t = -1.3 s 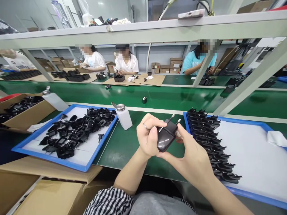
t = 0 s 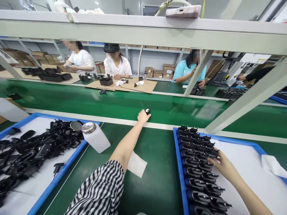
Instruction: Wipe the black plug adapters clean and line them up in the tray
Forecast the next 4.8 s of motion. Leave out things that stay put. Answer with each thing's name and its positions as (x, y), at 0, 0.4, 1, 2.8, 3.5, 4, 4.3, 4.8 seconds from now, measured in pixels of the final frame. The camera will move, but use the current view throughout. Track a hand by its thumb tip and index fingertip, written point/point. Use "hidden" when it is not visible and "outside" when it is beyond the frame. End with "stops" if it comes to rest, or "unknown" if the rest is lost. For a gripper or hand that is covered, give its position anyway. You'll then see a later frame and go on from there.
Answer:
black adapter body with white top: (148, 111) (151, 115) (108, 193) (103, 195) (98, 201) (95, 203) stops
white wiping cloth: (137, 164) (137, 164) (137, 164) (137, 164) (118, 134) (79, 124) stops
left hand: (150, 115)/(145, 111) (150, 115)/(149, 115) (110, 195)/(113, 182) (112, 196)/(113, 184) (110, 199)/(111, 186) (109, 201)/(110, 188) stops
right hand: (207, 155)/(211, 149) (204, 151)/(210, 154) (223, 197)/(218, 182) (158, 190)/(155, 174) (119, 132)/(121, 129) (85, 128)/(84, 120) (86, 129)/(85, 120) (87, 130)/(84, 123)

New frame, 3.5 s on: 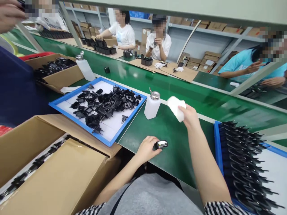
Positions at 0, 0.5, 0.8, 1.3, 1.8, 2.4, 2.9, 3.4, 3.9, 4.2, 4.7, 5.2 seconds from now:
white wiping cloth: (176, 107) (151, 90) (150, 91) (150, 92) (151, 91) (151, 91) (151, 90) (153, 90) (151, 91) (151, 92) (154, 90) (156, 90)
right hand: (178, 106)/(177, 104) (155, 95)/(152, 88) (155, 95)/(152, 88) (155, 96)/(150, 91) (156, 97)/(150, 91) (155, 97)/(151, 90) (155, 96)/(150, 91) (159, 93)/(155, 87) (157, 95)/(152, 88) (157, 95)/(152, 88) (156, 97)/(152, 90) (163, 93)/(156, 90)

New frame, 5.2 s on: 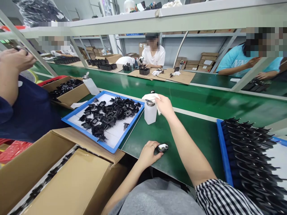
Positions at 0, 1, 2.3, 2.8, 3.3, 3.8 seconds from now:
black adapter body with white top: (162, 148) (171, 128) (170, 132) (166, 143) (169, 143) (166, 144)
black adapter body with white top: (153, 92) (166, 93) (168, 129) (163, 138) (162, 140) (163, 141)
white wiping cloth: (151, 97) (147, 98) (145, 97) (145, 99) (177, 135) (168, 136)
left hand: (162, 153)/(162, 146) (174, 97)/(173, 95) (172, 138)/(166, 125) (169, 150)/(162, 135) (167, 149)/(164, 132) (171, 148)/(167, 134)
right hand: (156, 98)/(151, 96) (150, 103)/(144, 99) (150, 101)/(143, 98) (150, 101)/(143, 97) (180, 133)/(177, 130) (172, 145)/(165, 136)

